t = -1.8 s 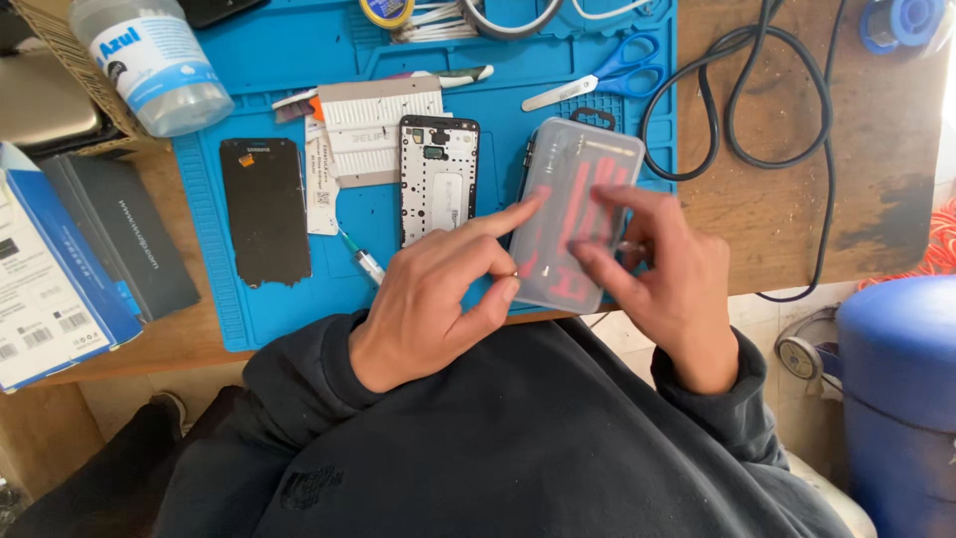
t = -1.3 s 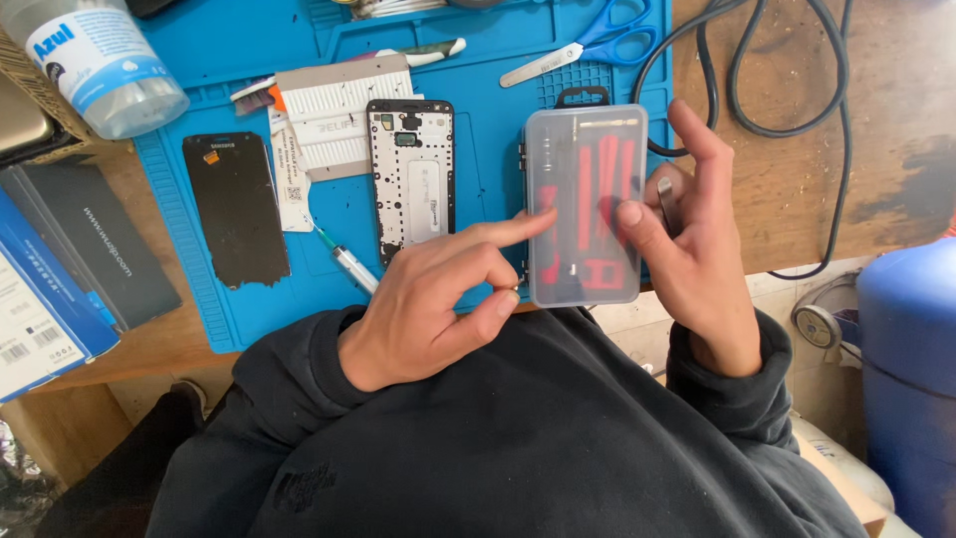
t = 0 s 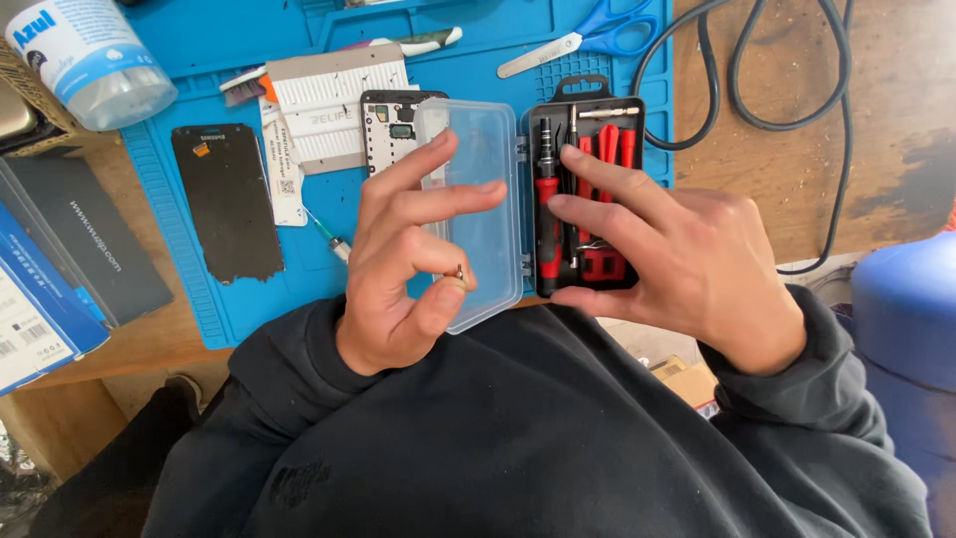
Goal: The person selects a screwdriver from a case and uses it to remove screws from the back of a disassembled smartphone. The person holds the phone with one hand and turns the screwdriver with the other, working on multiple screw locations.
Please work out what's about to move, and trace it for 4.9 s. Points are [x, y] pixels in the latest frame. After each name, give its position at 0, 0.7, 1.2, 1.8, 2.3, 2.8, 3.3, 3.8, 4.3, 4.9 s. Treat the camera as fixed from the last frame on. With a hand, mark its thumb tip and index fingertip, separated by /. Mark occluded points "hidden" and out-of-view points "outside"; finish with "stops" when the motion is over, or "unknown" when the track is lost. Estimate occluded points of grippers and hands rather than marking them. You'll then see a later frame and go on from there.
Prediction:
black tool case with clear lid: [583, 199] [578, 202] [580, 199] [581, 198] [573, 204] [576, 204] [581, 209] [563, 218] stops
red and black screwdriver: [548, 206] [547, 209] [550, 206] [566, 206] [605, 157] [807, 174] [631, 140] [620, 108] outside [530, 159]
small metal screwdriver bit: [460, 275] [471, 270] [470, 264] [480, 273] [473, 308] [503, 362] [537, 319] [526, 334] [496, 326] [350, 220]
left hand: [453, 281]/[477, 279] [464, 270]/[465, 276] [469, 269]/[474, 270] [478, 272]/[479, 275] [472, 312]/[475, 316] [504, 359]/[517, 363] [538, 320]/[515, 329] [521, 344]/[514, 333] [504, 328]/[489, 320] [349, 231]/[337, 216]
right hand: [548, 295]/[559, 200] [544, 298]/[550, 192] [541, 297]/[548, 180] [578, 290]/[541, 174] [704, 174]/[635, 148] [862, 201]/[881, 197] [660, 202]/[653, 163] [629, 198]/[642, 156] [546, 80]/[608, 16] [602, 165]/[557, 135]

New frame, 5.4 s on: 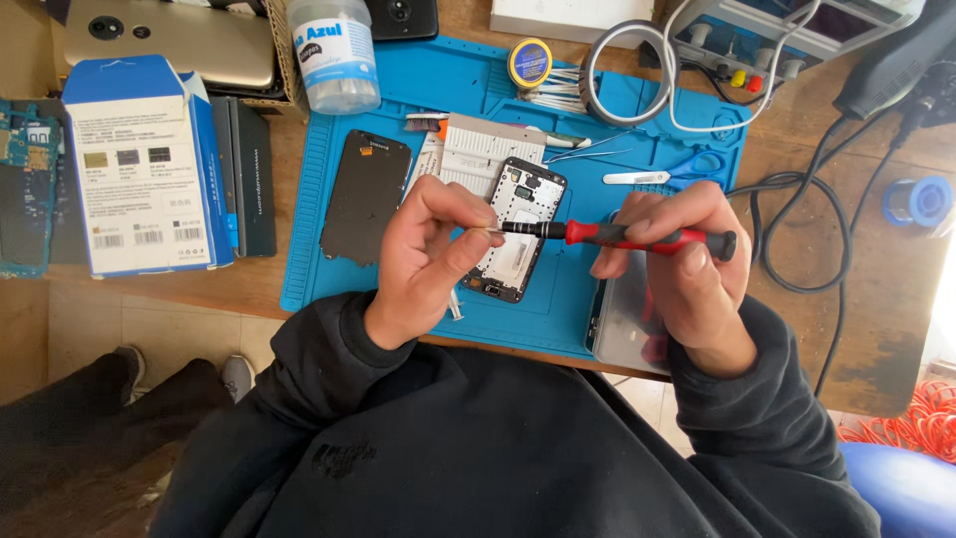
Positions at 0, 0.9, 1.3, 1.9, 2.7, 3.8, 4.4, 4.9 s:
red and black screwdriver: [618, 235] [626, 243] [686, 190] [708, 218] [676, 224] [630, 252] [630, 262] [603, 262]
small metal screwdriver bit: [494, 229] [501, 244] [562, 143] [574, 163] hidden hidden hidden [528, 290]
disassembled smartphone body with silver plate: [518, 230] [518, 230] [518, 230] [518, 230] [518, 230] [507, 240] [509, 219] [425, 190]
left hand: [480, 237]/[478, 224] [496, 249]/[484, 243] [548, 289]/[545, 252] [606, 363]/[619, 328] [509, 244]/[482, 180] [506, 248]/[513, 190] [477, 217]/[489, 160] [440, 204]/[461, 143]
right hand: [688, 250]/[645, 236] [697, 248]/[650, 240] [791, 220]/[719, 198] [705, 244]/[729, 211] [690, 239]/[620, 221] [648, 249]/[586, 244] [624, 258]/[610, 262] [633, 248]/[604, 235]

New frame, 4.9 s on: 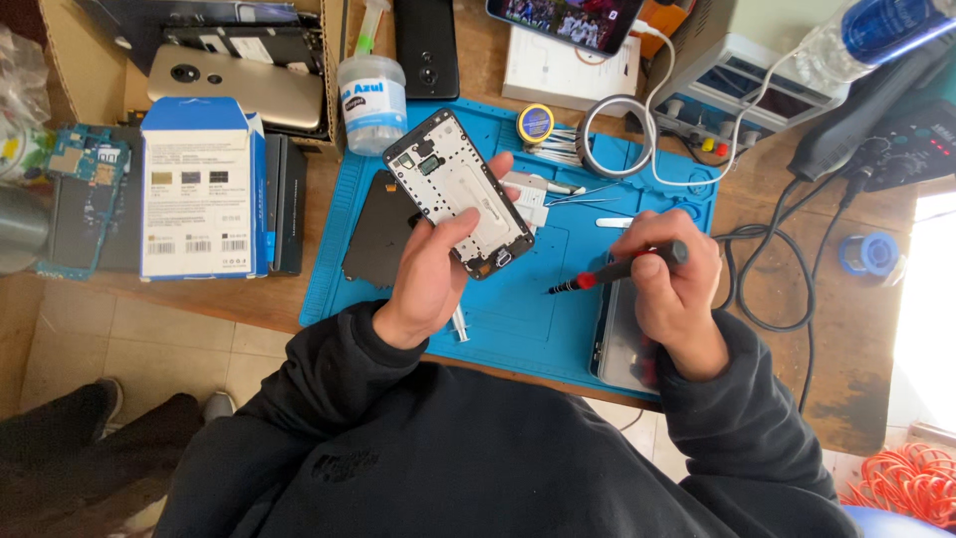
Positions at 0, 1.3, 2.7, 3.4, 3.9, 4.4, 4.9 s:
red and black screwdriver: [618, 271] [635, 254] [660, 235] [662, 241] [663, 254] stops
small metal screwdriver bit: [547, 293] [547, 192] [550, 223] [548, 211] [551, 231] [548, 238] [548, 239]
disassembled smartphone body with silver plate: [459, 194] [472, 206] [485, 219] [496, 240] [499, 253] stops
left hand: [473, 207]/[494, 154] [430, 184]/[520, 154] [425, 184]/[542, 164] [452, 200]/[539, 186] [453, 201]/[553, 205] [456, 209]/[561, 216] [489, 211]/[546, 220]
right hand: [648, 257]/[618, 247] [642, 257]/[705, 270] [711, 248]/[730, 230] [678, 254]/[736, 246] [701, 273]/[739, 262] stops

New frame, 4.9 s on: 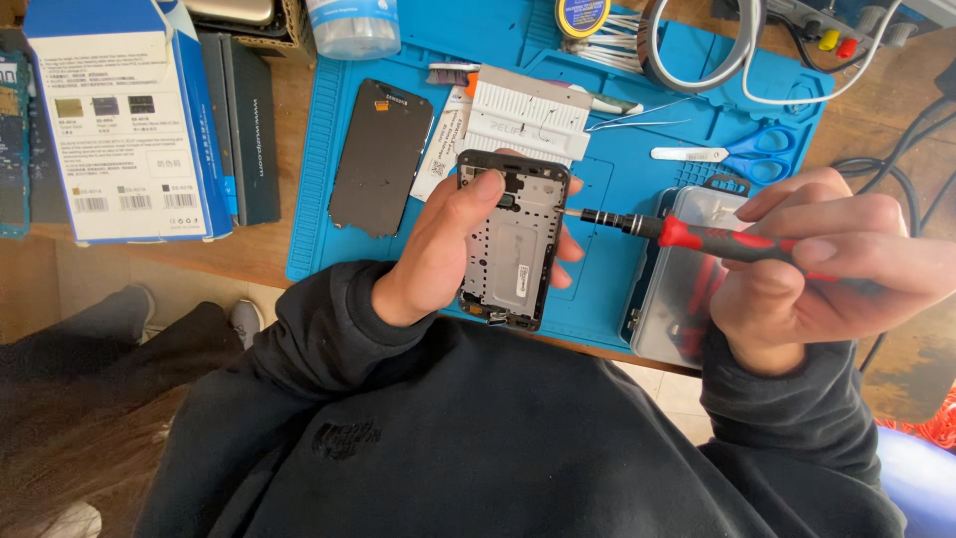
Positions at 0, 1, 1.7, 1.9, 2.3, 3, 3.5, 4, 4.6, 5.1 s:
red and black screwdriver: [717, 242] [708, 234] [709, 231] [710, 229] [708, 230] [695, 218] [715, 236] [696, 237] [691, 240] [685, 240]
small metal screwdriver bit: [571, 212] [562, 211] [568, 202] [567, 201] [566, 203] [581, 205] [585, 184] [574, 180] stops
disassembled smartphone body with silver plate: [511, 241] [511, 255] [508, 259] [506, 250] [520, 212] [539, 239] [503, 244] [514, 246] stops
left hand: [494, 182]/[570, 183] [505, 193]/[544, 181] [501, 192]/[520, 174] [494, 184]/[516, 169] [502, 192]/[530, 161] [509, 201]/[588, 164] [439, 166]/[547, 147] [459, 176]/[562, 161] [470, 188]/[561, 166] [470, 190]/[559, 164]
right hand: [773, 275]/[823, 251] [756, 242]/[811, 232] [768, 251]/[820, 236] [766, 248]/[820, 234] [762, 246]/[816, 231] [730, 212]/[776, 220] [737, 256]/[795, 250] [705, 264]/[785, 260] [700, 269]/[766, 263] [694, 263]/[745, 268]

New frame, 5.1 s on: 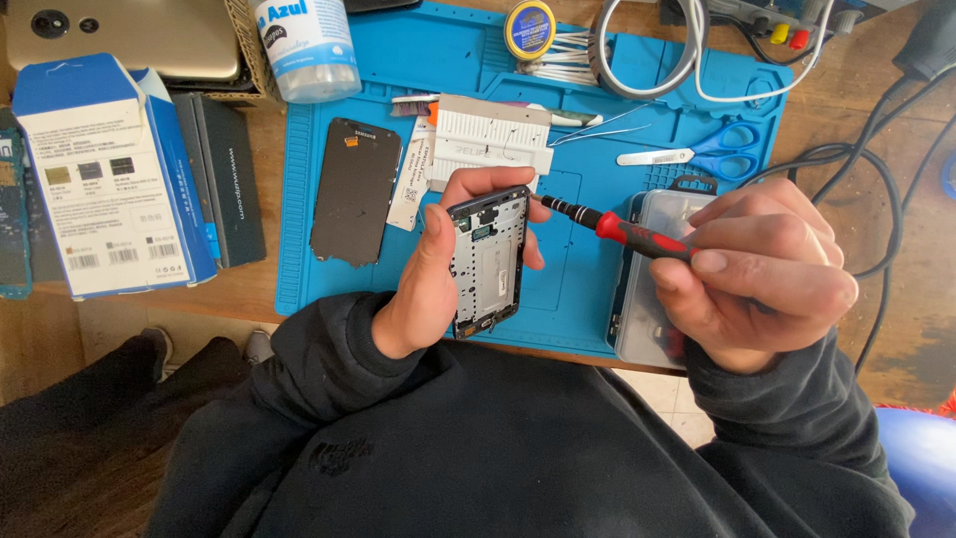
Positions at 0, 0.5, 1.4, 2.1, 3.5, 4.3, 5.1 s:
red and black screwdriver: [650, 241] [644, 247] [625, 236] [631, 228] [623, 215] [635, 216] [635, 206]
small metal screwdriver bit: [535, 196] [532, 197] [529, 191] [531, 193] [515, 181] stops
left hand: [433, 214]/[524, 179] [432, 216]/[525, 178] [451, 217]/[516, 174] [458, 212]/[517, 173] [442, 213]/[503, 166] [447, 212]/[509, 168] [443, 201]/[508, 162]
right hand: [660, 263]/[709, 263] [653, 275]/[703, 274] [636, 276]/[630, 228] [640, 239]/[647, 217] [600, 244]/[651, 208] [644, 243]/[669, 201] [639, 219]/[693, 194]

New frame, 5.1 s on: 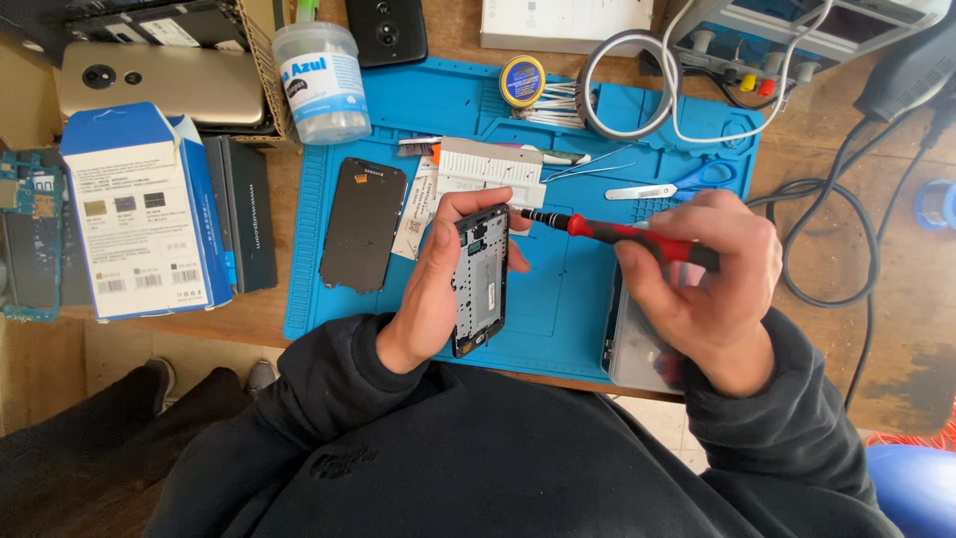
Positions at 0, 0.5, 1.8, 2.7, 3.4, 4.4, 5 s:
right hand: [624, 247]/[671, 225] [605, 276]/[674, 211] [657, 260]/[672, 236] [656, 265]/[667, 246] [636, 286]/[655, 255] [620, 256]/[664, 249] [650, 272]/[664, 253]

